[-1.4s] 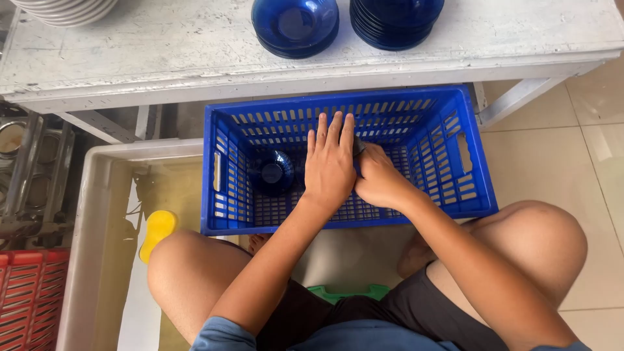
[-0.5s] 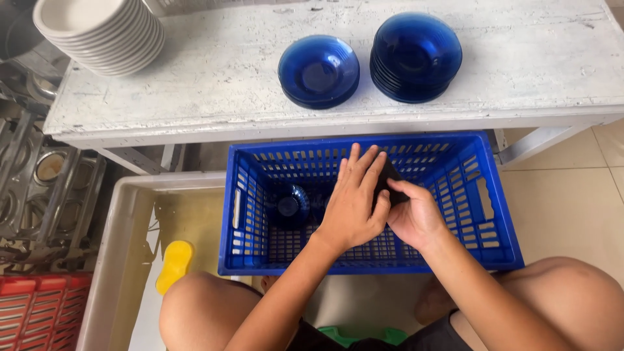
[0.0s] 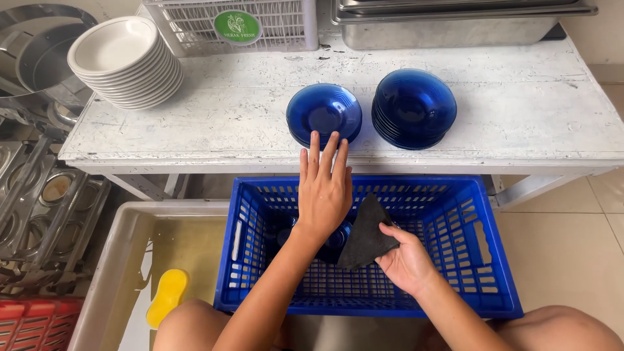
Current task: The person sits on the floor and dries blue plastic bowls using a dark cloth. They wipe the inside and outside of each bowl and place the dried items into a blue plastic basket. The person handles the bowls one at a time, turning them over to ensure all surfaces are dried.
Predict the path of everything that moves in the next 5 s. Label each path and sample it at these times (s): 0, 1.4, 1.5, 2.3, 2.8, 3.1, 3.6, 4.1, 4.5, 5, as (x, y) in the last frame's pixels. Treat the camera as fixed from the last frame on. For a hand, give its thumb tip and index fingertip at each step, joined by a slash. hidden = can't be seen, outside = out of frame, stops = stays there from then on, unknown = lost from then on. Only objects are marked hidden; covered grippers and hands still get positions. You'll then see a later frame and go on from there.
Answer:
dark grey cloth: (367, 235) (381, 222) (389, 227) (403, 285) (432, 231) (376, 247) (339, 269) (355, 253) (380, 231) (372, 242)
translucent blue bowl: (324, 112) (375, 198) (376, 204) (366, 232) (361, 232) (367, 252) (350, 235) (372, 242) (366, 249) (366, 246)
left hand: (347, 168)/(346, 141) (354, 239)/(374, 235) (356, 246)/(378, 240) (331, 225)/(373, 227) (330, 228)/(361, 219) (343, 224)/(379, 235) (320, 218)/(353, 216) (347, 222)/(373, 233) (352, 223)/(384, 234) (348, 222)/(375, 236)
right hand: (381, 226)/(370, 216) (427, 196)/(402, 200) (413, 206)/(396, 208) (395, 231)/(387, 233) (446, 225)/(446, 216) (365, 262)/(374, 233) (356, 287)/(346, 276) (350, 265)/(352, 248) (380, 242)/(383, 233) (378, 251)/(377, 240)

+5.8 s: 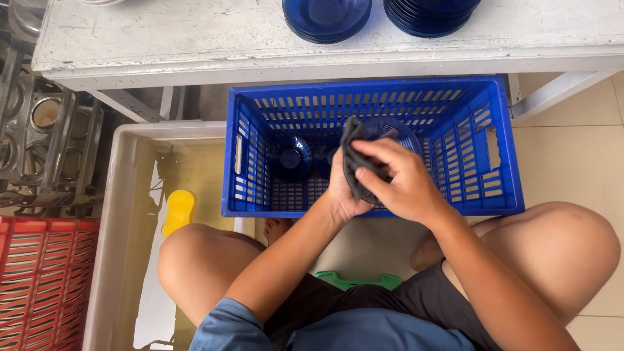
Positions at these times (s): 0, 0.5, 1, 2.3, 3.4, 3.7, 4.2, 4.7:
dark grey cloth: (357, 161) (373, 144) (375, 136) (370, 138) (439, 140) (439, 143) (425, 156) (431, 152)
translucent blue bowl: (385, 156) (376, 160) (372, 150) (388, 166) (396, 120) (397, 130) (394, 163) (391, 148)
left hand: (347, 125)/(381, 128) (349, 120)/(386, 120) (347, 112)/(390, 119) (368, 123)/(398, 134) (346, 115)/(357, 122) (350, 114)/(356, 129) (372, 141)/(371, 154) (349, 115)/(363, 135)
right hand: (357, 170)/(349, 145) (381, 157)/(376, 141) (387, 151)/(378, 141) (372, 153)/(372, 128) (439, 122)/(428, 115) (440, 124)/(426, 121) (420, 148)/(411, 166) (435, 130)/(418, 140)

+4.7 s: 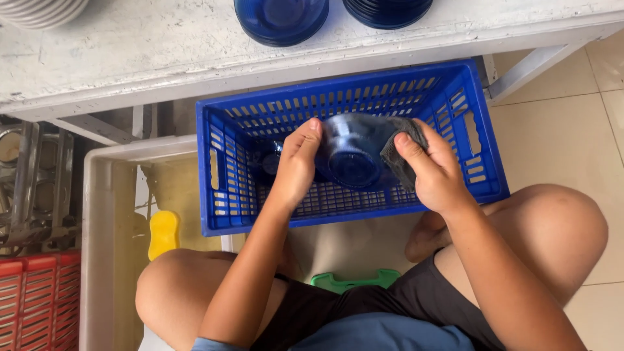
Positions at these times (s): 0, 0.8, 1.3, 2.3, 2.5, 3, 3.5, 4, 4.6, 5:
dark grey cloth: (400, 154) (405, 171) (393, 153) (416, 142) (409, 147) (350, 127) (350, 132) (341, 145) (342, 140) (343, 133)
translucent blue bowl: (361, 153) (367, 167) (370, 183) (368, 141) (367, 131) (357, 143) (335, 130) (342, 139) (340, 139) (340, 163)
left hand: (315, 122)/(333, 141) (339, 133)/(337, 166) (364, 147)/(351, 175) (315, 108)/(338, 126) (309, 108)/(333, 113) (327, 118)/(345, 119) (298, 104)/(322, 104) (303, 110)/(323, 112) (297, 119)/(317, 121) (332, 127)/(331, 151)
right hand: (401, 131)/(386, 142) (397, 138)/(401, 166) (383, 147)/(390, 168) (426, 122)/(416, 112) (428, 121)/(414, 112) (358, 153)/(360, 114) (356, 156)/(361, 120) (356, 184)/(341, 137) (343, 180)/(338, 141) (342, 158)/(340, 123)

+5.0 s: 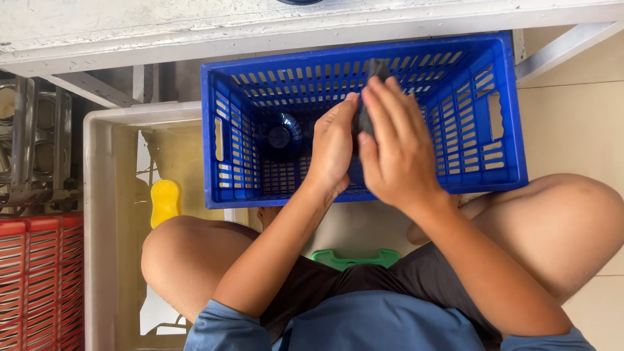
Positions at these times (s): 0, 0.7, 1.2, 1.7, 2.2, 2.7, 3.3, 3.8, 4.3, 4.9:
dark grey cloth: (369, 102) (429, 126) (423, 135) (436, 137) (450, 130) (415, 143) (436, 140) (413, 152) (422, 139) (447, 134)
translucent blue bowl: (361, 137) (378, 141) (381, 155) (386, 151) (399, 116) (378, 177) (383, 142) (373, 176) (374, 137) (399, 121)
left hand: (354, 95)/(352, 123) (354, 88)/(353, 123) (373, 93)/(366, 136) (361, 92)/(351, 144) (335, 83)/(351, 123) (383, 119)/(360, 158) (340, 87)/(343, 137) (381, 108)/(362, 154) (334, 85)/(341, 132) (329, 86)/(347, 126)
right hand: (364, 131)/(365, 90) (411, 104)/(399, 106) (398, 124)/(405, 136) (414, 121)/(420, 140) (451, 79)/(438, 102) (386, 143)/(399, 159) (420, 116)/(422, 133) (388, 150)/(403, 166) (404, 114)/(412, 142) (442, 80)/(434, 102)

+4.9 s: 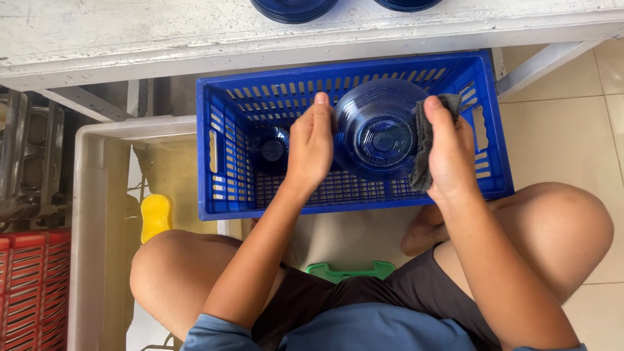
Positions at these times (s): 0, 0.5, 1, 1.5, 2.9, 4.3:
dark grey cloth: (427, 141) (405, 156) (423, 148) (408, 155) (422, 153) (372, 177)
translucent blue bowl: (382, 130) (370, 180) (378, 137) (370, 175) (375, 122) (366, 119)
left hand: (316, 98)/(334, 136) (362, 123)/(342, 163) (323, 106)/(340, 143) (361, 115)/(360, 152) (361, 98)/(329, 85) (329, 104)/(374, 95)
right hand: (419, 91)/(413, 112) (377, 144)/(389, 165) (418, 105)/(406, 118) (383, 135)/(388, 158) (384, 144)/(402, 129) (346, 166)/(345, 160)

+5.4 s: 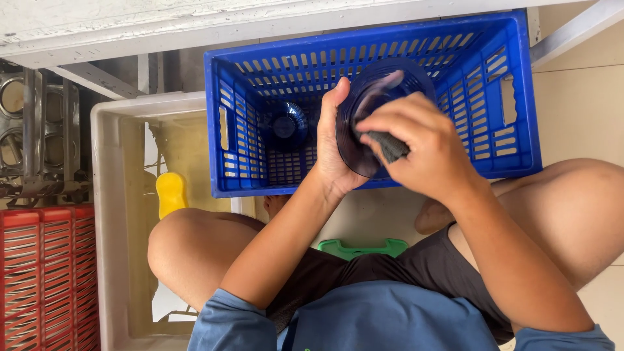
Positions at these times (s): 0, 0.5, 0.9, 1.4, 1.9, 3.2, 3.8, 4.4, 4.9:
dark grey cloth: (388, 145) (398, 115) (397, 122) (421, 121) (406, 140) (406, 112) (404, 127) (413, 119) (428, 107)
translucent blue bowl: (384, 117) (378, 134) (384, 127) (378, 112) (376, 115) (383, 126) (391, 132) (388, 129) (388, 123)
left hand: (341, 79)/(395, 79) (356, 84)/(398, 109) (357, 87)/(401, 101) (336, 73)/(391, 68) (337, 75)/(388, 74) (359, 83)/(407, 86) (369, 86)/(409, 104) (373, 86)/(404, 105) (357, 83)/(407, 88)
right hand: (360, 129)/(361, 127) (379, 95)/(380, 91) (372, 106)/(373, 101) (407, 121)/(406, 109) (390, 145)/(387, 135) (387, 99)/(399, 96) (381, 121)/(385, 111) (392, 106)/(395, 100) (421, 94)/(420, 88)

